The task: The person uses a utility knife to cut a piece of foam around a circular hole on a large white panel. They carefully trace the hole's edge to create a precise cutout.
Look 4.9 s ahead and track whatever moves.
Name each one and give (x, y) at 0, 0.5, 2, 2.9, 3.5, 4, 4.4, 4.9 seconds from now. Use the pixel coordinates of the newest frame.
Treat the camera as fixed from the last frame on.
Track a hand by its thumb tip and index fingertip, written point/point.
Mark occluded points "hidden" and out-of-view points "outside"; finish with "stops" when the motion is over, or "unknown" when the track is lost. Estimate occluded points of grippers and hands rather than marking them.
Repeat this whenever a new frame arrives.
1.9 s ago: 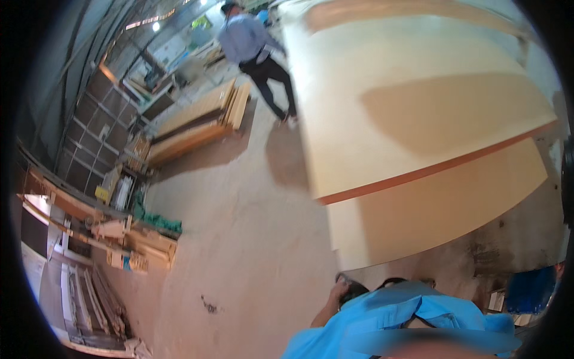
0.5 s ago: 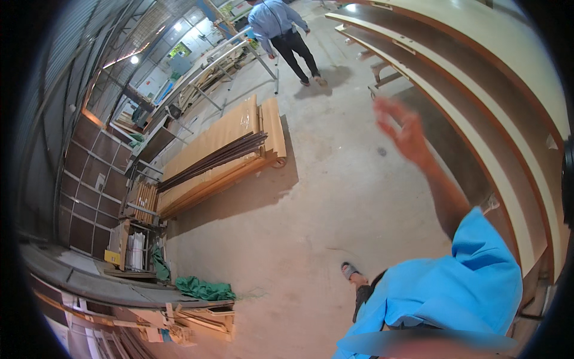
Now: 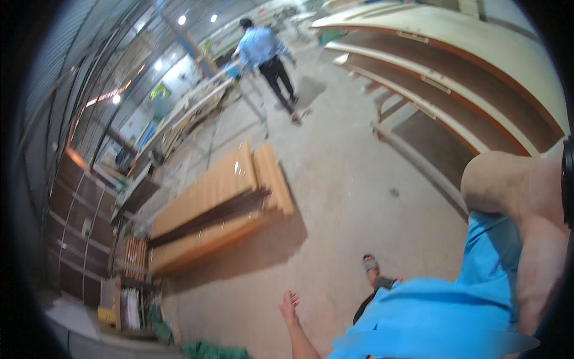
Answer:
left hand: (287, 292)/(293, 293) (297, 194)/(297, 197) (292, 108)/(293, 112) (294, 79)/(294, 82) (291, 65)/(292, 66) (295, 58)/(295, 60) (293, 51)/(294, 52) (295, 46)/(295, 46)

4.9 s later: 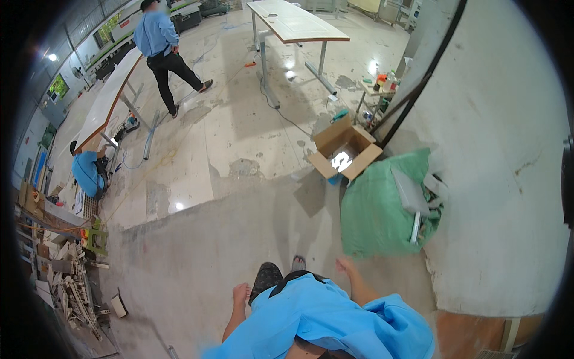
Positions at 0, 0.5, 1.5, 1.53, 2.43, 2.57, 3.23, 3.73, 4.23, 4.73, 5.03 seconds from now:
left hand: (246, 284)/(249, 287) (239, 210)/(241, 215) (274, 84)/(274, 87) (277, 77)/(277, 80) (290, 39)/(285, 39) (289, 40)/(285, 39) (289, 41)/(285, 39) (289, 41)/(284, 39) (284, 45)/(279, 43) (281, 41)/(275, 41) (281, 39)/(274, 40)
right hand: (334, 259)/(335, 261) (313, 177)/(313, 181) (334, 94)/(334, 96) (337, 92)/(336, 94) (348, 42)/(350, 45) (341, 43)/(344, 45) (341, 42)/(343, 46) (340, 43)/(342, 46) (338, 42)/(341, 47) (335, 40)/(336, 45) (334, 40)/(336, 45)

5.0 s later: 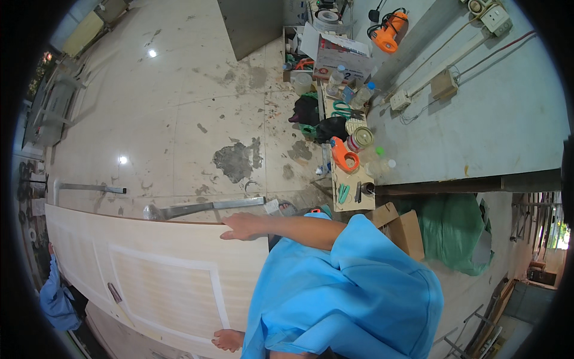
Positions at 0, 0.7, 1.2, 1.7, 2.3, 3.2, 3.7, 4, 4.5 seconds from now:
right hand: (223, 238)/(228, 226) (221, 239)/(227, 227) (220, 238)/(225, 226) (222, 237)/(225, 224) (226, 233)/(227, 217) (227, 231)/(226, 214) (224, 233)/(226, 220) stops

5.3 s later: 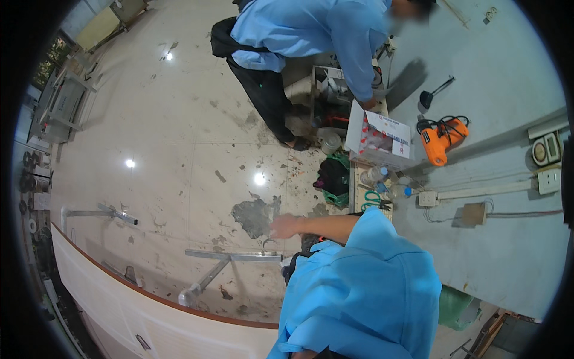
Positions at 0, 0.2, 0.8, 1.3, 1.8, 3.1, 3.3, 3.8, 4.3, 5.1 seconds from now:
left hand: (257, 301)/(253, 299) (260, 287)/(260, 284) (212, 220)/(216, 221) (183, 206)/(191, 207) (127, 269)/(128, 274) (95, 300)/(97, 309) (94, 297)/(97, 306) (93, 295)/(95, 304) (92, 292)/(95, 300) (92, 295)/(94, 299)
right hand: (271, 241)/(275, 232) (265, 212)/(267, 203) (267, 158)/(272, 150) (188, 128)/(194, 127) (119, 166)/(123, 164) (96, 313)/(97, 314) stops

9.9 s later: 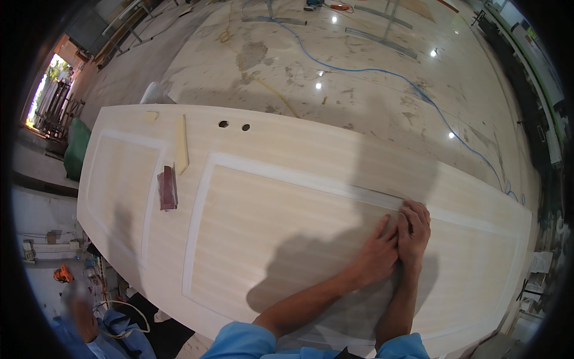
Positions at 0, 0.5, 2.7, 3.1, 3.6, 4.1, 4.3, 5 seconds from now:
left hand: (396, 260)/(403, 237) (394, 260)/(401, 241) outside outside outside outside outside outside
right hand: (402, 217)/(403, 211) (403, 216)/(404, 210) outside outside outside outside outside outside

